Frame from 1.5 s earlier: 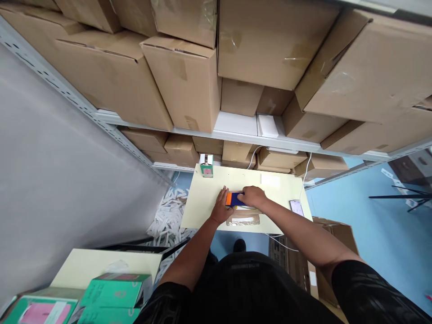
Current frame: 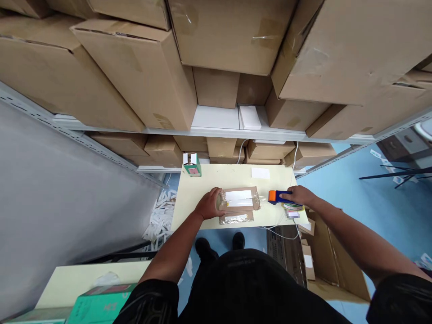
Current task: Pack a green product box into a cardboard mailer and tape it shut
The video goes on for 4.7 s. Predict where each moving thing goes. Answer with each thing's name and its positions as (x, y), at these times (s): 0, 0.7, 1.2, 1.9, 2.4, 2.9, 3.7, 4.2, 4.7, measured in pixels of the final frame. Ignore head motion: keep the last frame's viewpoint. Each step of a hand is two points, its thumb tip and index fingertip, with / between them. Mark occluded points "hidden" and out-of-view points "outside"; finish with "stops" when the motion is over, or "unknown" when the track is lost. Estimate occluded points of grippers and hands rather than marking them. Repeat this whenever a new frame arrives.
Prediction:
small brown cardboard mailer: (239, 203) (239, 204) (238, 204) (233, 203) (236, 197) (234, 203) (237, 206) (239, 204) (220, 212)
orange and blue tape dispenser: (280, 197) (271, 204) (264, 194) stops
left hand: (223, 213)/(223, 190) (223, 213)/(223, 190) (224, 201)/(218, 188) (215, 219)/(216, 212) (220, 200)/(219, 201) unknown
right hand: (279, 195)/(288, 199) (272, 194)/(274, 202) (261, 197)/(264, 198) (249, 207)/(251, 211) (254, 196)/(251, 192) (257, 199)/(253, 199) unknown

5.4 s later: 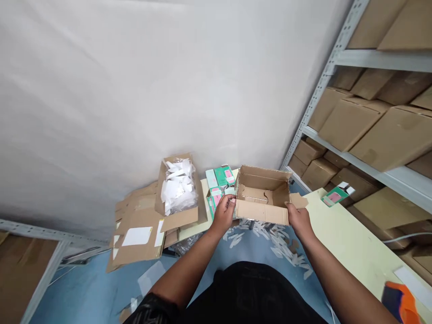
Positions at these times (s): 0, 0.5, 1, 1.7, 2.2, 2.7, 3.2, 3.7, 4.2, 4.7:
small brown cardboard mailer: (263, 195) (231, 201) (226, 202) (224, 200) (224, 201) (223, 201) (224, 200) (258, 193) (341, 213) (348, 232)
crumpled white packing material: hidden hidden hidden hidden (182, 196) (170, 178) (214, 202) (249, 192) (327, 207) (339, 228)
left hand: (233, 199)/(237, 199) (183, 201)/(181, 193) (189, 206)/(190, 200) (181, 200)/(183, 199) (184, 201)/(182, 193) (173, 187)/(168, 176) (210, 204)/(217, 195) (236, 191)/(238, 184) (314, 200)/(317, 197) (332, 195)/(329, 191)
right hand: (285, 202)/(286, 212) (252, 200)/(254, 209) (244, 201)/(247, 205) (242, 198)/(244, 204) (243, 201)/(245, 205) (243, 200)/(244, 204) (244, 200)/(245, 204) (279, 206)/(277, 211) (362, 239)/(352, 239) (364, 257)/(356, 256)

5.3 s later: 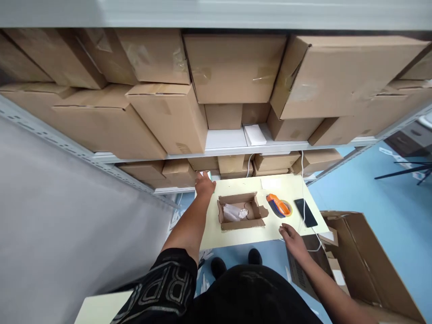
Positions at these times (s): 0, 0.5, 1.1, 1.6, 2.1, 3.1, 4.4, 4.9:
small brown cardboard mailer: (240, 212) (240, 212) (240, 212) (240, 212) (240, 211) (203, 275) outside outside
green product box: (205, 176) (206, 174) (241, 209) (240, 212) (239, 211) (202, 268) outside outside
left hand: (215, 181)/(206, 174) (195, 178)/(187, 174) (225, 214)/(225, 205) (226, 217)/(226, 215) (224, 218)/(220, 214) outside/(193, 318) outside unknown
right hand: (279, 227)/(279, 224) (268, 214)/(266, 211) (258, 211)/(257, 213) (255, 214)/(257, 214) (259, 214)/(260, 215) (225, 239)/(224, 232) outside outside

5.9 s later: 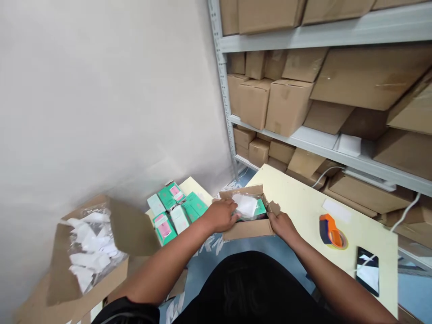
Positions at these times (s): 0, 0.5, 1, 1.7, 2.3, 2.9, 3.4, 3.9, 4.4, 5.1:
small brown cardboard mailer: (246, 212) (274, 201) (284, 195) (286, 190) (287, 188) (287, 189) (288, 191) (287, 192) (286, 192) (284, 193)
orange and blue tape dispenser: (332, 232) (332, 232) (332, 232) (332, 232) (332, 232) (332, 232) (332, 232) (332, 232) (329, 215) (288, 187)
green product box: (255, 208) (285, 202) (279, 191) (283, 186) (285, 184) hidden hidden hidden hidden hidden
translucent white plastic padding: (245, 206) (285, 196) (290, 193) (291, 188) (293, 188) hidden hidden hidden hidden hidden
left hand: (238, 218)/(239, 211) (271, 205)/(280, 197) (270, 190)/(272, 179) (272, 186)/(277, 178) (278, 178)/(282, 177) (280, 187)/(280, 186) (284, 185)/(285, 179) (279, 185)/(284, 180) (277, 189)/(282, 187) (281, 174)/(282, 180)
right hand: (269, 212)/(269, 221) (297, 208)/(294, 216) (297, 205)/(295, 208) (292, 209)/(299, 197) (297, 194)/(303, 197) (299, 196)/(304, 198) (299, 194)/(305, 195) (310, 205)/(316, 205) (327, 218)/(327, 224) (289, 183)/(295, 194)

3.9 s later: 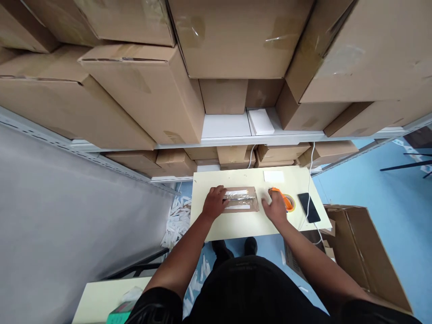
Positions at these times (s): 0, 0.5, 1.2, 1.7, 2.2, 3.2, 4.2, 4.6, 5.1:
orange and blue tape dispenser: (283, 200) (278, 192) (239, 199) (236, 197) (238, 198) (248, 195) (275, 213) (272, 198) (276, 198)
left hand: (229, 199)/(229, 190) (229, 206)/(233, 199) (224, 191)/(228, 194) (220, 195)/(222, 197) (215, 200)/(217, 199) (227, 209)/(222, 190) (227, 208)/(220, 189) (223, 202)/(215, 190) (221, 202)/(221, 198)
right hand: (264, 198)/(267, 193) (280, 197)/(281, 201) (238, 196)/(249, 201) (234, 194)/(248, 198) (232, 194)/(246, 198) (242, 192)/(257, 196) (269, 199)/(274, 209) (271, 200)/(275, 204) (255, 197)/(255, 202)

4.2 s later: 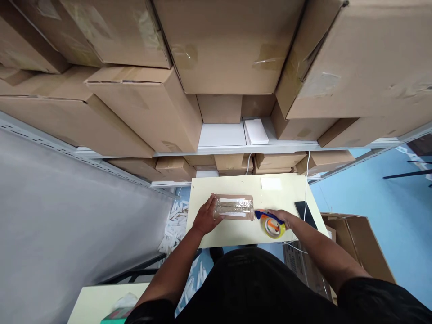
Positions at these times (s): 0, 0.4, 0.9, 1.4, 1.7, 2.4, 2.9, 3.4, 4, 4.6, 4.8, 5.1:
orange and blue tape dispenser: (271, 221) (268, 206) (272, 207) (272, 207) (270, 202) (261, 242) (278, 254) (251, 252) (252, 253) (277, 248) (275, 236) (270, 214)
left hand: (223, 216)/(217, 196) (219, 209)/(212, 197) (217, 209)/(218, 204) (219, 226)/(216, 211) (209, 227)/(212, 223) (256, 223)/(253, 226) (266, 204)/(263, 206) (263, 198)/(262, 198) (263, 218)/(260, 214) (287, 216)/(279, 228) (279, 207)/(275, 210) (251, 207)/(251, 203)
right hand: (266, 207)/(270, 218) (268, 208)/(272, 212) (251, 205)/(252, 210) (260, 218)/(259, 208) (267, 207)/(271, 207) (266, 238)/(271, 250) (282, 240)/(277, 253) (258, 237)/(251, 248) (261, 241)/(251, 248) (292, 240)/(278, 239) (287, 229)/(278, 235) (268, 219)/(271, 216)

